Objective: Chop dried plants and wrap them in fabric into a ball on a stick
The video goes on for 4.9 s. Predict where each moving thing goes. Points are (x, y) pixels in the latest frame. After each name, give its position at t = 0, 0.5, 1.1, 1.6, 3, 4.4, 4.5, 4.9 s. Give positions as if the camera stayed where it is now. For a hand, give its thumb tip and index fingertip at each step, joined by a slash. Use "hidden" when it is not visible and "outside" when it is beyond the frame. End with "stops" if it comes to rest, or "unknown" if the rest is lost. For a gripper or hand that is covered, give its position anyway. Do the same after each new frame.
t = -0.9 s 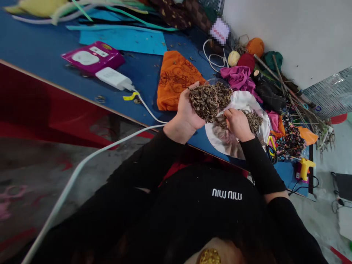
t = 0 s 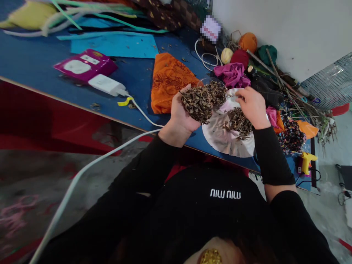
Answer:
clump of dried plants: (197, 104) (224, 120) (238, 121) (241, 119) (236, 121) (237, 126) stops
black-handled scissors: (263, 146) (262, 146) (264, 144) (268, 147) (255, 131) stops
left hand: (191, 85)/(200, 89) (224, 92)/(235, 102) (242, 106)/(240, 108) (245, 108)/(244, 113) (236, 129)/(238, 124) (236, 134)/(240, 127) (236, 134)/(239, 128) (238, 132)/(241, 125)
right hand: (235, 99)/(231, 97) (266, 157)/(268, 146) (263, 156)/(263, 143) (267, 157)/(269, 145) (244, 142)/(248, 130) (247, 139)/(246, 130) (248, 139)/(246, 132) (249, 138)/(247, 133)

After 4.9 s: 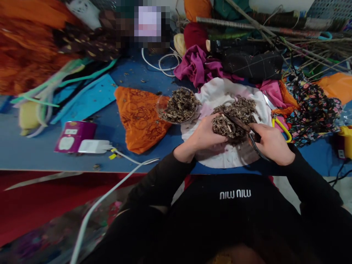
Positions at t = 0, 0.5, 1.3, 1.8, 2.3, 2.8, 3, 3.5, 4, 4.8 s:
clump of dried plants: (225, 125) (227, 120) (224, 117) (222, 125) (216, 123) (210, 121) (140, 83) (224, 120) (226, 120) (230, 125)
black-handled scissors: (247, 131) (257, 115) (259, 118) (250, 123) (256, 129) (263, 131) (260, 130) (263, 141) (268, 137) (249, 159)
left hand: (229, 137)/(230, 124) (226, 131)/(228, 117) (224, 126)/(224, 112) (226, 137)/(234, 119) unknown
right hand: (249, 136)/(246, 128) (246, 127)/(245, 113) (245, 130)/(252, 116) (242, 131)/(243, 115) (258, 135)/(263, 120) (264, 137)/(272, 123) (258, 138)/(266, 124) (256, 152)/(258, 130) (260, 143)/(265, 128) (245, 128)/(238, 128)

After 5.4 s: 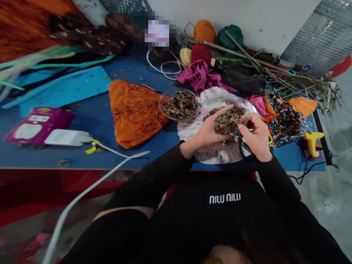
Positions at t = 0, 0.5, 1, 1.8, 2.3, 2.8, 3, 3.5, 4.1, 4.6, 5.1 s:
clump of dried plants: (228, 122) (226, 123) (223, 120) (226, 126) (225, 119) (222, 119) (221, 119) (224, 122) (226, 128) (226, 131) (227, 133)
black-handled scissors: (243, 147) (243, 147) (243, 147) (243, 147) (243, 147) (244, 134) (251, 135) (255, 141) (243, 138) stops
short tan stick: (241, 122) (235, 122) (335, 111) hidden hidden hidden hidden hidden hidden hidden hidden
left hand: (230, 137)/(235, 107) (228, 134)/(233, 107) (229, 132)/(231, 107) (231, 143)/(236, 107) (226, 131)/(226, 118) (225, 130)/(226, 116) (224, 129)/(225, 116) (229, 136)/(227, 123) (229, 139)/(231, 130) (228, 142)/(233, 133) (226, 144)/(232, 137)
right hand: (238, 124)/(238, 123) (243, 122)/(236, 122) (311, 121)/(306, 114) (222, 120)/(224, 118) (238, 125)/(246, 109) (250, 144)/(248, 126) (255, 143)/(253, 130) (245, 151)/(250, 132) (237, 143)/(239, 131) (240, 142)/(239, 129) (242, 143)/(240, 130)

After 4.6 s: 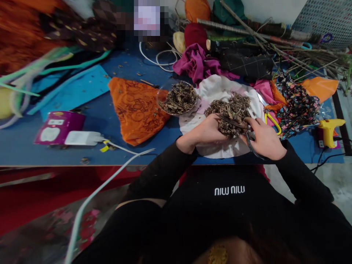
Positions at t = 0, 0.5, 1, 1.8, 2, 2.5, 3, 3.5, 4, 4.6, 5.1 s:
clump of dried plants: (229, 123) (230, 125) (229, 123) (223, 115) (223, 116) (225, 117) (226, 121) (227, 122) (227, 118) (227, 120) (224, 117)
black-handled scissors: (246, 131) (246, 130) (247, 127) (247, 140) stops
thin green twig: hidden hidden hidden hidden hidden hidden hidden (246, 102) (247, 104) (235, 105) (247, 101)
left hand: (231, 135)/(237, 126) (229, 137)/(235, 129) (230, 135)/(234, 126) (225, 126)/(227, 113) (226, 127)/(229, 113) (226, 129)/(230, 115) (230, 135)/(238, 113) (228, 133)/(237, 114) (229, 132)/(237, 102) (230, 136)/(239, 113) (232, 133)/(237, 110)
right hand: (245, 134)/(244, 120) (247, 135)/(245, 122) (247, 128)/(248, 114) (253, 123)/(253, 120) (247, 109)/(247, 111) (252, 103)/(250, 106) (241, 106)/(237, 109) (258, 98)/(256, 102) (251, 105)/(249, 108) (240, 105)/(240, 109) (250, 104)/(245, 102)

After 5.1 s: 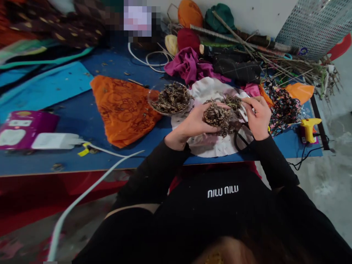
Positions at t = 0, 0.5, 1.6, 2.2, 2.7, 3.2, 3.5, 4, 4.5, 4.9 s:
clump of dried plants: (217, 116) (218, 119) (217, 114) (215, 115) (211, 106) (214, 108) (215, 111) (218, 117) stops
black-handled scissors: (240, 135) (240, 135) (240, 135) (240, 135) (239, 129) (251, 127) (246, 128) (238, 129) stops
thin green twig: (238, 101) hidden (273, 77) hidden hidden hidden hidden hidden hidden hidden
left hand: (225, 130)/(229, 110) (226, 134)/(229, 113) (227, 129)/(228, 106) (225, 127)/(223, 108) (225, 118)/(217, 103) (225, 120)/(219, 104) (224, 122)/(219, 109) (220, 128)/(220, 120) (221, 128)/(223, 119) (221, 129)/(224, 121)
right hand: (241, 104)/(236, 102) (232, 108)/(223, 106) (273, 86)/(276, 82) (223, 122)/(218, 101) (243, 140)/(245, 120) (253, 134)/(252, 121) (240, 139)/(245, 121) (236, 133)/(234, 119) (235, 130)/(234, 118) (238, 129)/(235, 119)

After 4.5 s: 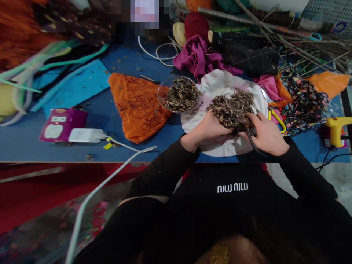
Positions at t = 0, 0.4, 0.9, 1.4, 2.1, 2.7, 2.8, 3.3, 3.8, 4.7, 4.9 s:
clump of dried plants: (228, 114) (227, 113) (229, 115) (228, 114) (226, 110) (226, 109) (227, 110) (227, 112) (227, 112) (222, 108) (223, 108)
black-handled scissors: (249, 128) (248, 126) (247, 126) (248, 120) (250, 129) (249, 131) (247, 131) (245, 132) (244, 132) (246, 123) (248, 123)
left hand: (232, 126)/(234, 117) (231, 127)/(234, 118) (230, 127)/(229, 121) (233, 124)/(232, 114) (232, 124)/(228, 89) (234, 123)/(231, 115) (233, 124)/(231, 116) (230, 126)/(231, 121) (230, 126)/(230, 120) (234, 121)/(227, 92) (238, 124)/(229, 92)

